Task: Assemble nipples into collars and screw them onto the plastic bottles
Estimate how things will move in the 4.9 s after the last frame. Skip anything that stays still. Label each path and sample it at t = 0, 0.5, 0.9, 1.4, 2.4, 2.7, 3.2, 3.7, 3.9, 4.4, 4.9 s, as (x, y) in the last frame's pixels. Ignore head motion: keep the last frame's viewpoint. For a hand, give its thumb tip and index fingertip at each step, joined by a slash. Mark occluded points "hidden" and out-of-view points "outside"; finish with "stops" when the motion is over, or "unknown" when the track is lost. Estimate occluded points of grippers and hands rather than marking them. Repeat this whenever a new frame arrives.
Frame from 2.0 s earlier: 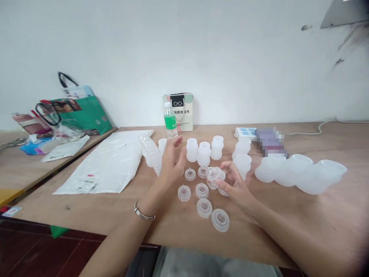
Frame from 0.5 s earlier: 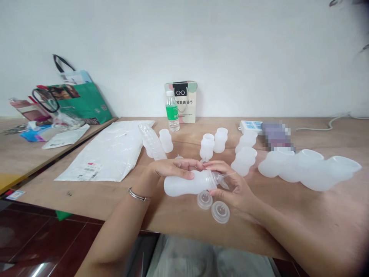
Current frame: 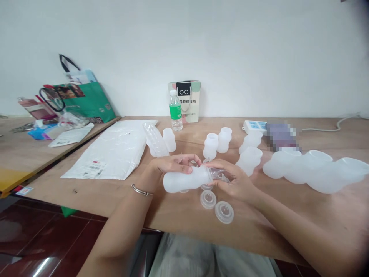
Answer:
frosted plastic baby bottle: (184, 180) (190, 178) (188, 168) (186, 159) (189, 151) (209, 174) (225, 180) (235, 181) (236, 184) (224, 164) (222, 177)
clear nipple with collar: (212, 177) (218, 176) (211, 160) (203, 143) (202, 132) (231, 162) (237, 159) (244, 156) (239, 153) (211, 126) (209, 149)
clear dome bottle cap: hidden hidden hidden hidden hidden hidden hidden (148, 128) (135, 130) (195, 84) (198, 140)
left hand: (193, 172)/(202, 168) (196, 180)/(204, 165) (191, 165)/(198, 155) (189, 148)/(194, 143) (192, 144)/(190, 137) (218, 175)/(213, 158) (153, 126)/(141, 117) (149, 126)/(139, 118) (151, 136)/(126, 126) (205, 82)/(203, 71) (201, 145)/(204, 135)
right hand: (208, 182)/(204, 166) (214, 187)/(213, 162) (224, 175)/(221, 158) (227, 170)/(223, 152) (225, 175)/(222, 153) (224, 167)/(216, 155) (235, 155)/(230, 159) (244, 155)/(237, 158) (239, 158)/(234, 161) (213, 130)/(208, 132) (208, 160)/(211, 151)

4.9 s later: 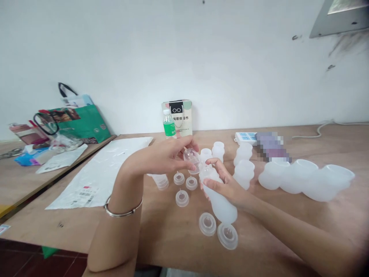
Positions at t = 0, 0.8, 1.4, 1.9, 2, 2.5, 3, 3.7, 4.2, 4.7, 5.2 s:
frosted plastic baby bottle: (219, 196) (226, 195) (215, 165) (189, 159) (190, 159) (193, 150) stops
clear nipple with collar: (204, 166) (210, 173) (201, 150) (194, 147) (193, 146) (189, 144) stops
clear dome bottle cap: (192, 159) (207, 170) (196, 147) (192, 145) (192, 144) (189, 143) stops
frosted plastic baby bottle: (243, 174) (243, 174) (243, 174) (243, 174) (243, 174) (243, 174) (243, 174) (238, 174) (226, 180) (227, 190) (236, 194)
clear nipple with collar: (191, 183) (191, 183) (191, 183) (191, 183) (191, 183) (191, 183) (191, 183) (191, 184) (206, 169) (197, 181) (205, 188)
left hand: (195, 165)/(197, 154) (214, 182)/(213, 172) (202, 158)/(206, 144) (188, 149)/(191, 141) (189, 150)/(192, 142) (181, 133)/(182, 134) (206, 170)/(198, 171) (192, 186)/(191, 182) (212, 179)/(210, 167) (204, 191)/(201, 180) (206, 188)/(202, 187)
right hand: (203, 178)/(206, 168) (203, 194)/(211, 167) (219, 177)/(235, 153) (218, 179)/(216, 172) (217, 179)/(214, 173) (218, 174)/(215, 174) (247, 155)/(246, 158) (230, 180)/(234, 175) (227, 190)/(237, 172) (227, 199)/(233, 180) (239, 200)/(239, 203)

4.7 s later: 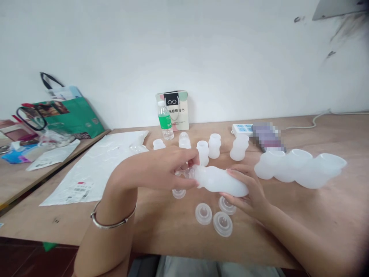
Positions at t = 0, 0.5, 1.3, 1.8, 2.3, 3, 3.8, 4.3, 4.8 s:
frosted plastic baby bottle: (222, 182) (231, 186) (229, 178) (235, 177) (232, 189) (231, 174) (232, 174) (234, 172) (236, 186)
clear nipple with collar: (191, 174) (199, 181) (202, 171) (207, 167) (200, 180) (206, 160) (203, 162) (206, 158) (207, 174)
left hand: (198, 183)/(195, 173) (200, 181)/(196, 180) (212, 159)/(210, 168) (219, 171)/(205, 168) (215, 178)/(206, 186) (218, 168)/(214, 163) (213, 174)/(209, 163) (214, 167)/(214, 160) (221, 171)/(208, 181)
right hand: (223, 190)/(228, 172) (234, 190)/(233, 194) (227, 186)/(237, 170) (230, 185)/(243, 172) (230, 194)/(235, 196) (242, 171)/(233, 165) (232, 182)/(240, 169) (236, 178)/(242, 168) (232, 193)/(240, 188)

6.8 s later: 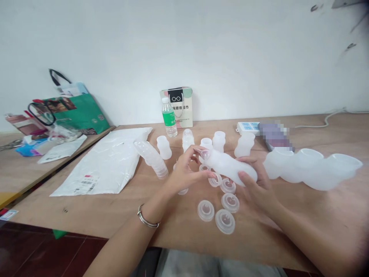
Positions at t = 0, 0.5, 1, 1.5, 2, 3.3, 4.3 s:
frosted plastic baby bottle: (231, 167) (233, 173) (247, 151) (240, 159) (237, 162) (239, 160) (228, 168)
clear nipple with collar: (205, 155) (207, 163) (233, 129) (238, 131) (229, 137) (218, 143) (212, 162)
stack of clear caps: (151, 158) (151, 158) (151, 158) (151, 158) (136, 165) (127, 231) (160, 207)
left hand: (215, 172)/(206, 154) (219, 175)/(213, 158) (193, 156)/(193, 161) (180, 170)/(181, 168) (189, 169)/(186, 166) (106, 169)/(113, 176) (175, 203)/(169, 189)
right hand: (238, 171)/(239, 163) (240, 165)/(234, 174) (260, 147)/(248, 145) (238, 166)/(234, 156) (233, 169)/(233, 158) (231, 168)/(236, 152) (228, 175)/(227, 161)

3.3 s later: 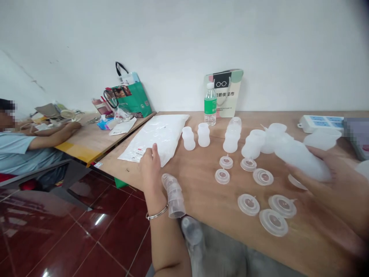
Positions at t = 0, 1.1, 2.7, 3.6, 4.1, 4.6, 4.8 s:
frosted plastic baby bottle: (303, 160) (279, 166) (273, 167) (289, 169) (286, 180) (283, 179) (280, 174)
clear nipple with collar: (273, 136) (258, 156) (254, 159) (258, 154) (253, 165) (250, 165) (249, 158)
stack of clear caps: (174, 196) (206, 185) (222, 130) stops
clear dome bottle cap: hidden hidden hidden (243, 147) (245, 161) (245, 164) (245, 156)
left hand: (157, 144)/(159, 152) (214, 188)/(207, 174) (220, 128)/(220, 123) (255, 158)/(253, 143) (257, 172)/(258, 158) (265, 179)/(263, 160) (269, 179)/(266, 155)
right hand: (288, 168)/(299, 150) (280, 175)/(282, 159) (280, 176)/(279, 161) (293, 179)/(292, 157) (284, 186)/(284, 165) (282, 186)/(283, 165) (278, 183)/(284, 161)

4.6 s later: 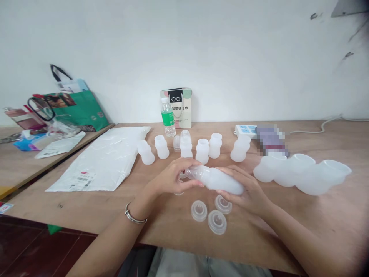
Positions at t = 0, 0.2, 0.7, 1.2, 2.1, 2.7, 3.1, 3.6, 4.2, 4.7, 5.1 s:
frosted plastic baby bottle: (223, 181) (219, 177) (162, 151) (164, 159) (195, 135) stops
clear nipple with collar: (197, 173) (195, 168) (145, 141) (161, 144) (196, 123) stops
clear dome bottle cap: (192, 173) (191, 166) (137, 139) (160, 141) (196, 121) stops
clear dome bottle cap: hidden hidden hidden hidden hidden hidden hidden hidden (209, 213) (259, 196) (256, 206)
left hand: (204, 186)/(204, 168) (206, 185)/(203, 164) (155, 149)/(141, 132) (167, 155)/(162, 141) (198, 131)/(195, 122) (158, 156)/(160, 157) outside outside (221, 227)/(223, 187) (150, 152)/(129, 137) (149, 152)/(139, 146)
right hand: (218, 189)/(216, 171) (216, 187)/(216, 167) (240, 168)/(240, 157) (237, 167)/(234, 161) (241, 166)/(236, 164) (237, 165)/(233, 169) (241, 163)/(237, 169) (240, 165)/(236, 171) (216, 200)/(206, 186) (252, 198)/(253, 184) (252, 207)/(258, 188)

